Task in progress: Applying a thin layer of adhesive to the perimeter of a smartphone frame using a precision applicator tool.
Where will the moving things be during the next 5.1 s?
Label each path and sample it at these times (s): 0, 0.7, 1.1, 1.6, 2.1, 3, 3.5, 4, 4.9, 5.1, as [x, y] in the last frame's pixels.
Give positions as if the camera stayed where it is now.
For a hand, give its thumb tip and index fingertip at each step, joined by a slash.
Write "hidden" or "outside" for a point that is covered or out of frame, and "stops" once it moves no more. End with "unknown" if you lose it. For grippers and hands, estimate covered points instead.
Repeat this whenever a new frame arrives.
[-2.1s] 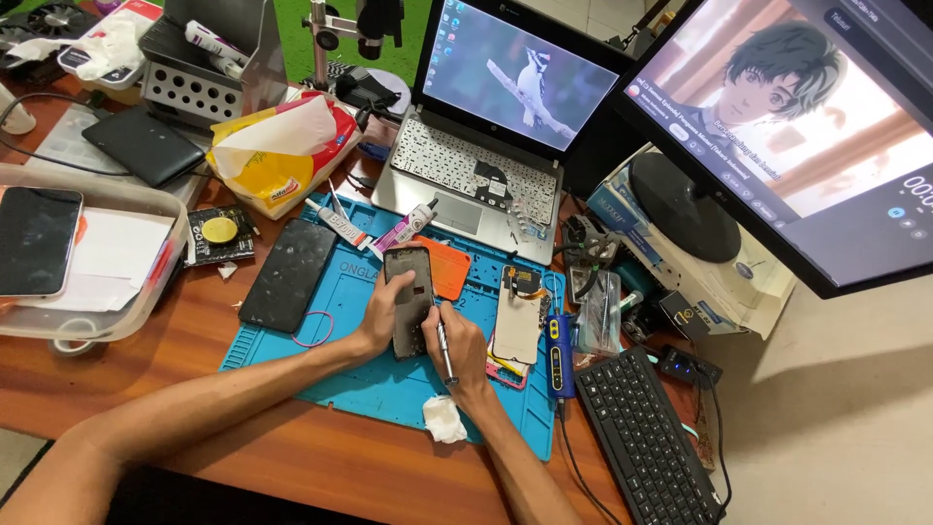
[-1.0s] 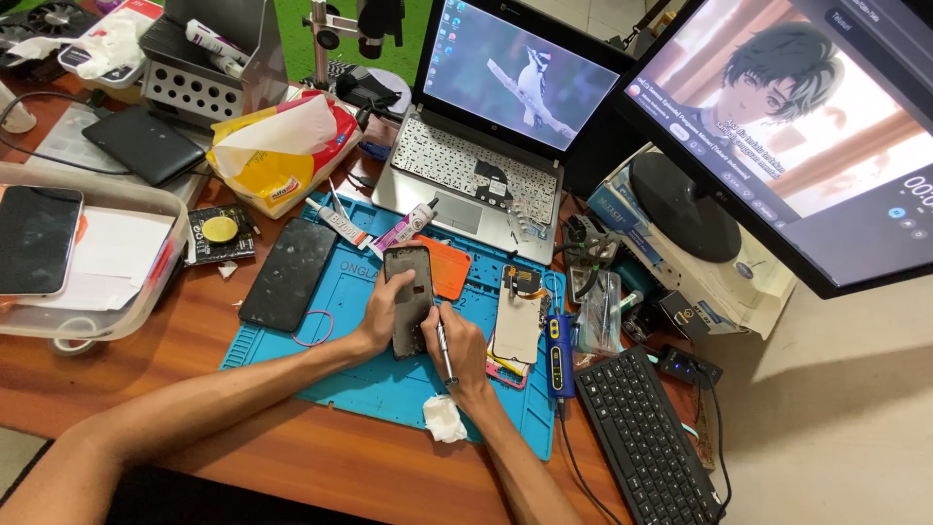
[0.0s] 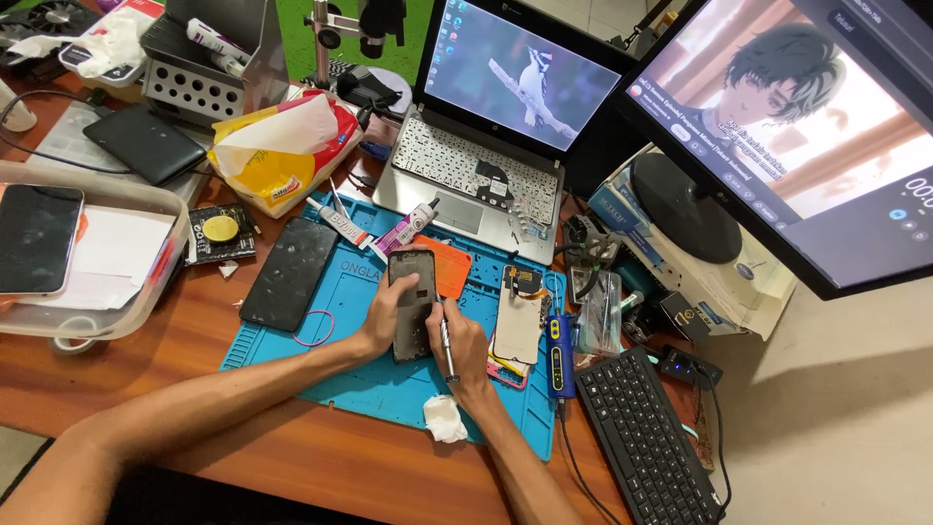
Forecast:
left hand: [415, 273]/[426, 263] [412, 270]/[415, 258] [411, 278]/[419, 264] [407, 272]/[415, 265] [410, 273]/[415, 259] [415, 270]/[419, 252] [407, 272]/[414, 262] stops

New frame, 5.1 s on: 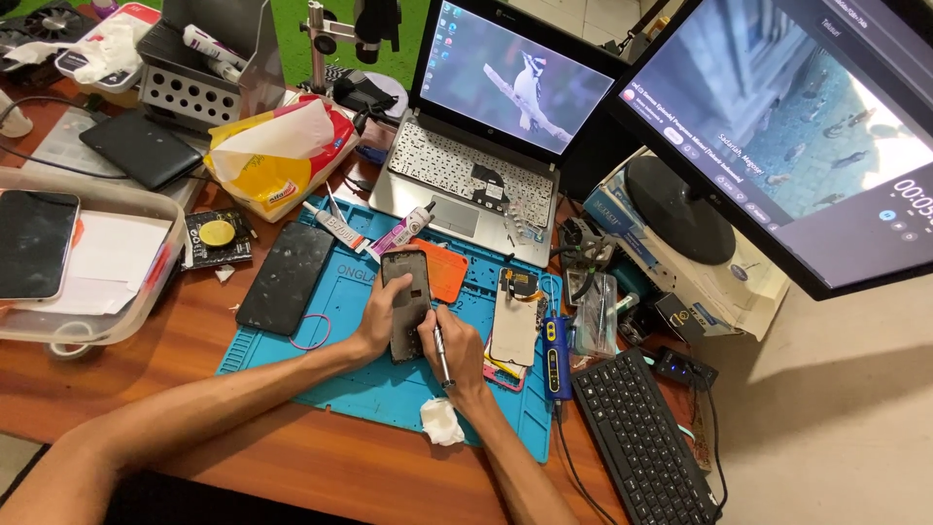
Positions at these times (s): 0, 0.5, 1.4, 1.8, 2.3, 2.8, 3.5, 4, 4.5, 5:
left hand: [409, 276]/[409, 259] [407, 275]/[416, 265] [415, 271]/[415, 254] [408, 276]/[409, 261] [408, 275]/[413, 262] [416, 274]/[416, 257] [411, 276]/[414, 262] [421, 278]/[427, 270] [425, 280]/[421, 266] [428, 280]/[429, 261]

